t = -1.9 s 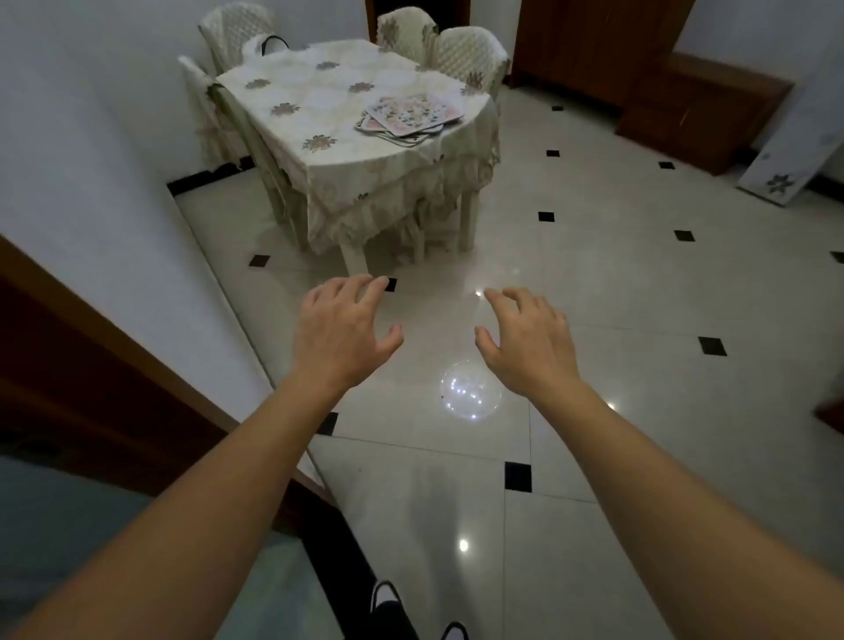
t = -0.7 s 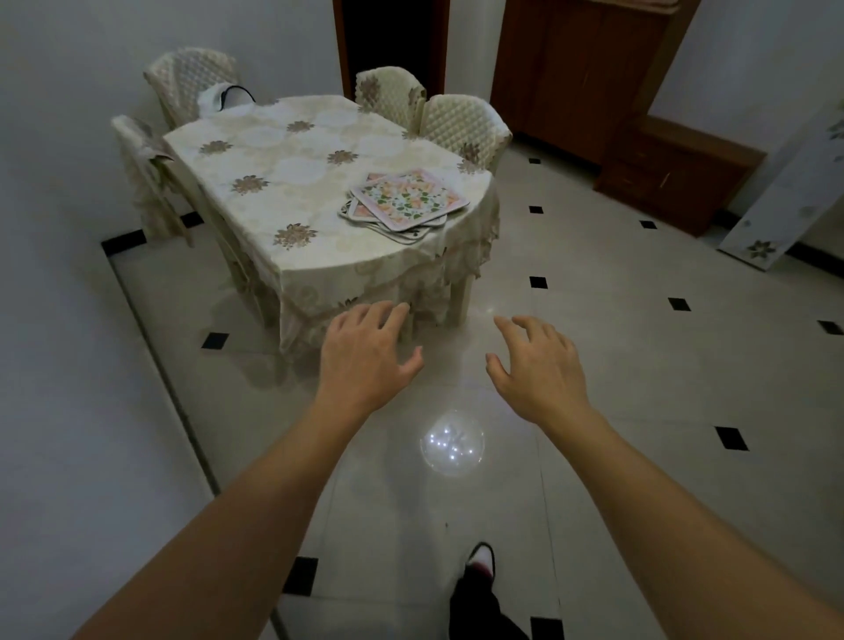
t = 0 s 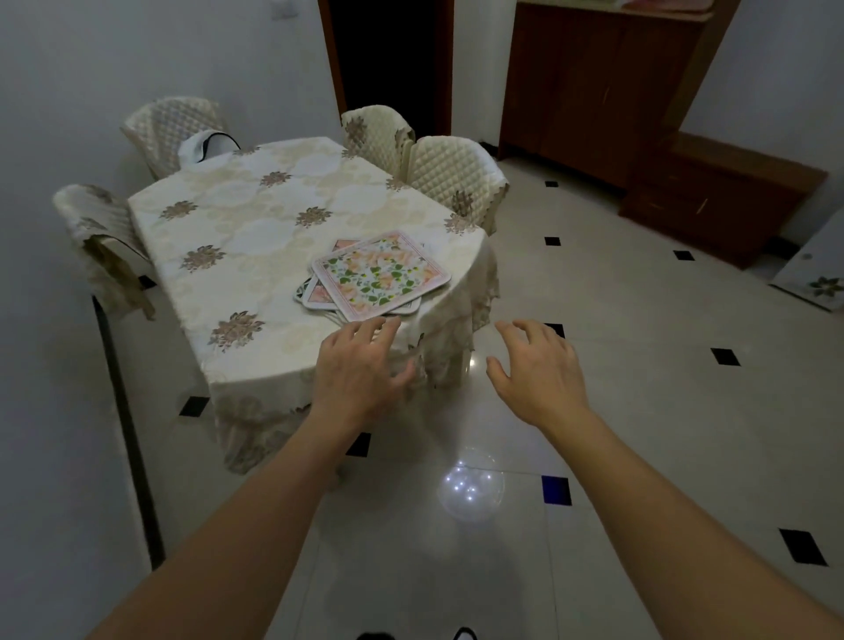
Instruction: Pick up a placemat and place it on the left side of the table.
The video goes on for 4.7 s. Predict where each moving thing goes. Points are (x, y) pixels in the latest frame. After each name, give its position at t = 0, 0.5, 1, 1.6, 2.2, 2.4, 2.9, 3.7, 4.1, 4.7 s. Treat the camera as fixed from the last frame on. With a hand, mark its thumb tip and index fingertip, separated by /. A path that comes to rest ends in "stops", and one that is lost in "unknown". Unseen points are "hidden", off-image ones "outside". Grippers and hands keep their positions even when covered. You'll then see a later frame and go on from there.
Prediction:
placemat with peach lilies and green leaves: (378, 274) (378, 274) (378, 274) (380, 272) (385, 284) (385, 283) (383, 238) (468, 214) (540, 225) (596, 200)
left hand: (412, 358)/(392, 323) (408, 281)/(391, 260) (375, 228)/(361, 221) (339, 259)/(322, 261) (334, 277)/(327, 281) (334, 280)/(336, 283) (329, 219)/(332, 225) (418, 180)/(419, 188) (493, 180)/(494, 187) (559, 159)/(560, 163)
right hand: (494, 360)/(502, 329) (470, 288)/(474, 266) (422, 221)/(427, 202) (412, 241)/(412, 230) (418, 251)/(423, 250) (416, 248)/(419, 251) (418, 204)/(418, 210) (517, 192)/(515, 198) (598, 214)/(595, 222) (653, 191)/(649, 196)

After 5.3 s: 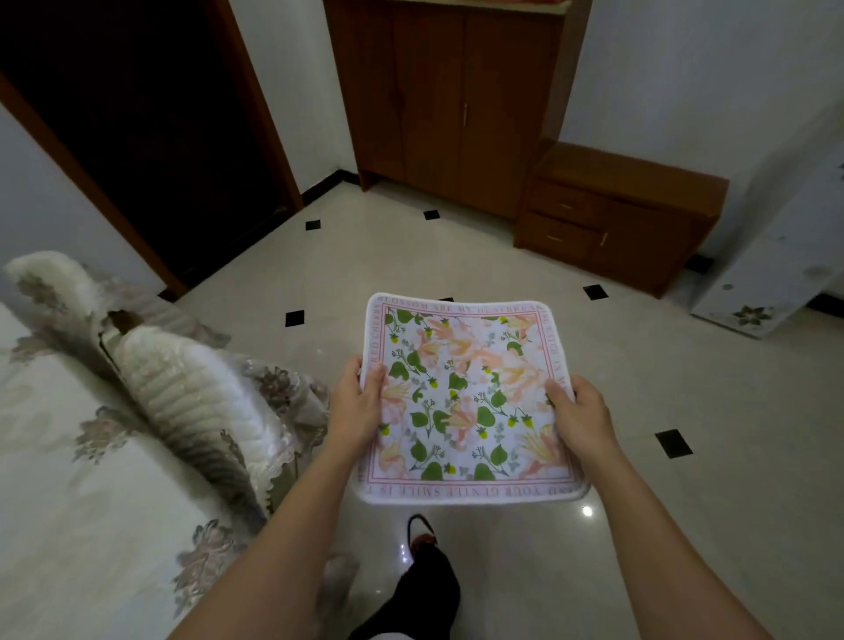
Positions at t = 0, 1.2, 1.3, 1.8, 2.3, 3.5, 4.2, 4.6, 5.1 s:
placemat with peach lilies and green leaves: (466, 396) (329, 206) (316, 196) (250, 174) (161, 186) outside outside outside outside
left hand: (381, 365)/(384, 367) (265, 183)/(271, 187) (254, 173)/(258, 176) (194, 155)/(198, 157) (99, 171)/(105, 175) outside outside outside outside
right hand: (552, 383)/(545, 391) (363, 167)/(362, 174) (348, 156)/(347, 162) (273, 131)/(273, 136) (178, 144)/(180, 150) outside outside outside outside

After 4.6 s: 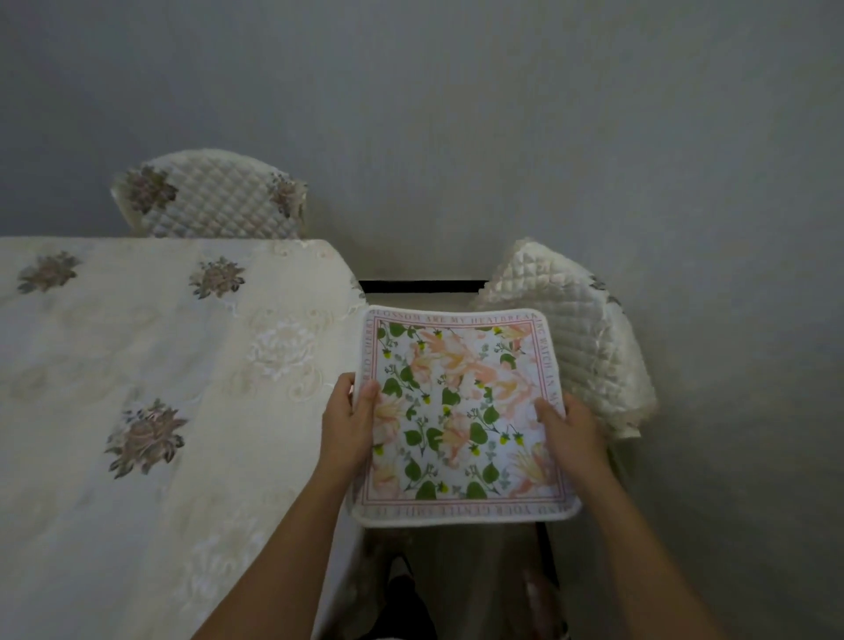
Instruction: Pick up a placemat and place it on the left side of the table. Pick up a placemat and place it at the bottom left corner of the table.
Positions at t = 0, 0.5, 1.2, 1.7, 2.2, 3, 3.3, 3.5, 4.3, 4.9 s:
placemat with peach lilies and green leaves: (462, 410) (370, 349) (287, 379) (297, 395) (300, 399) (297, 405) (297, 406) (296, 404) (314, 405) (314, 405)
left hand: (373, 381)/(377, 387) (287, 357)/(291, 359) (259, 448)/(243, 450) (281, 460)/(271, 469) (282, 473)/(275, 479) (294, 421)/(244, 429) (290, 431)/(235, 443) (283, 427)/(231, 435) (242, 321)/(185, 303) (185, 402)/(123, 401)
right hand: (539, 403)/(531, 405) (431, 320)/(429, 324) (301, 324)/(307, 326) (304, 338)/(303, 335) (311, 340)/(308, 336) (295, 391)/(265, 367) (297, 374)/(269, 351) (289, 367)/(265, 349) (268, 296)/(250, 270) (222, 370)/(200, 349)

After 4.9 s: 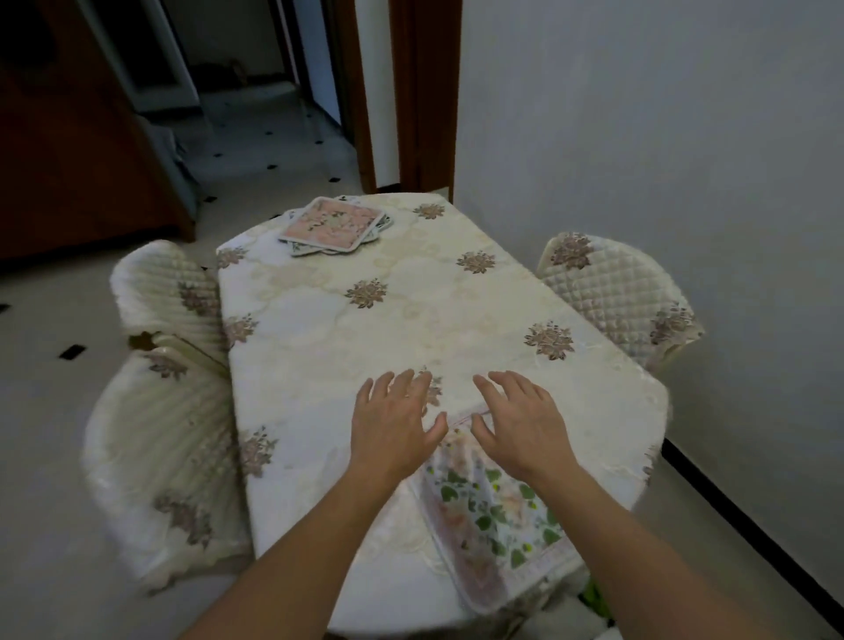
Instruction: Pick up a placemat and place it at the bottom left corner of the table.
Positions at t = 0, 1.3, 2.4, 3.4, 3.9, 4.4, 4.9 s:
left hand: (442, 412)/(423, 376) outside outside outside (35, 181)/(44, 177) (141, 153)/(146, 146) (216, 139)/(223, 131)
right hand: (478, 418)/(484, 389) outside outside (11, 234)/(25, 225) (65, 193)/(86, 193) (163, 167)/(175, 162) (232, 156)/(245, 153)

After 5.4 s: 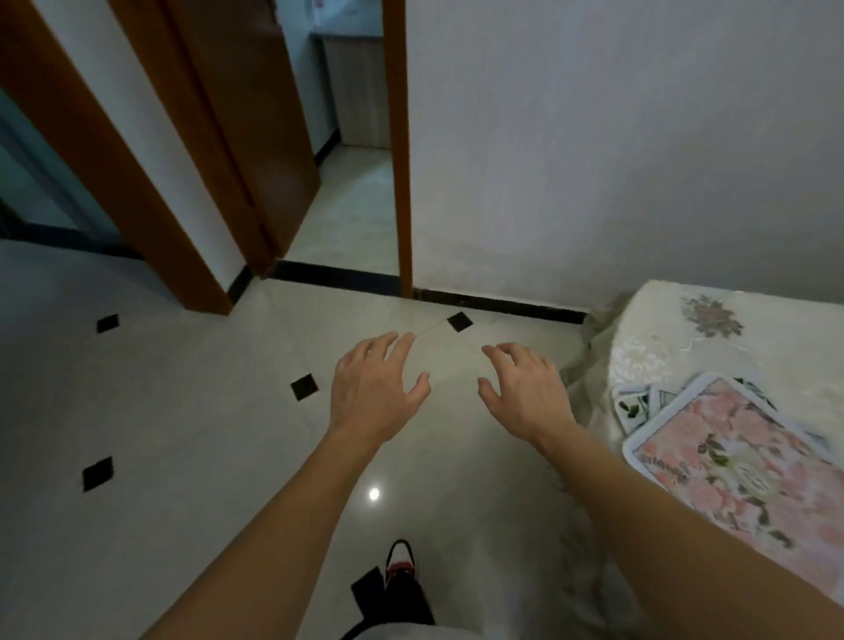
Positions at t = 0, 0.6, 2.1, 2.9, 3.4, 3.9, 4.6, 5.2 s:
pink rose placemat with oval label: (745, 475) (745, 475) (756, 479) (840, 471) outside (770, 351) (599, 240) (597, 176)
left hand: (423, 373)/(405, 335) (559, 326)/(557, 300) (706, 418)/(702, 400) (816, 372)/(808, 377) outside (736, 269)/(730, 280) (552, 192)/(554, 197) (560, 141)/(561, 148)
right hand: (480, 379)/(488, 347) (615, 370)/(634, 354) (835, 550)/outside outside outside outside (671, 242)/(664, 252) (652, 172)/(650, 184)

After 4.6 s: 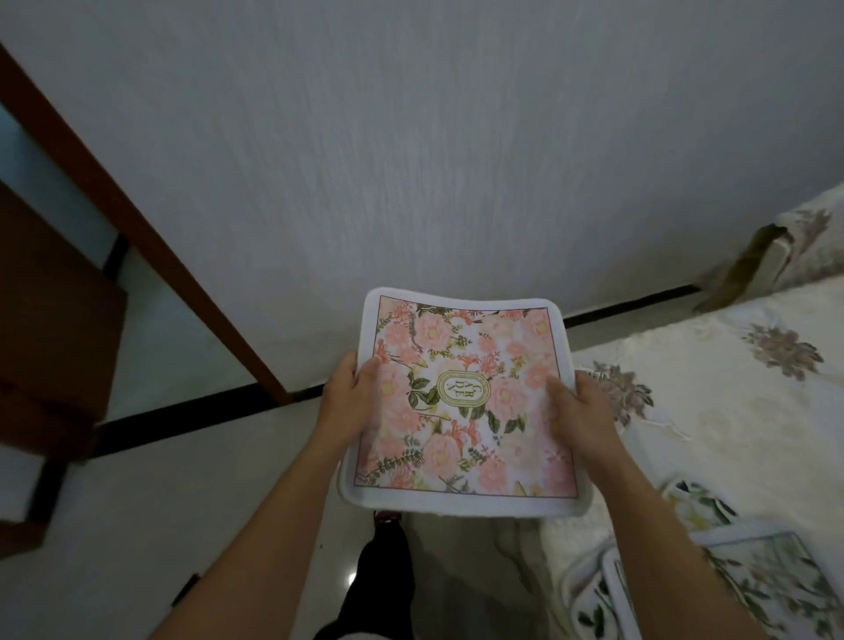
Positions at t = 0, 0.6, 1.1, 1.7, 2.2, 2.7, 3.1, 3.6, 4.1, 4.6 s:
pink rose placemat with oval label: (463, 396) (417, 255) (482, 230) (610, 193) (694, 183) (786, 154) outside outside outside outside
left hand: (374, 358)/(380, 361) (365, 241)/(370, 248) (437, 204)/(440, 212) (577, 159)/(579, 166) (664, 145)/(665, 151) (759, 118)/(760, 125) (828, 115)/(825, 123) outside outside outside
right hand: (552, 377)/(548, 384) (490, 257)/(493, 267) (551, 245)/(551, 256) (673, 217)/(672, 224) (760, 204)/(756, 213) outside outside outside outside outside

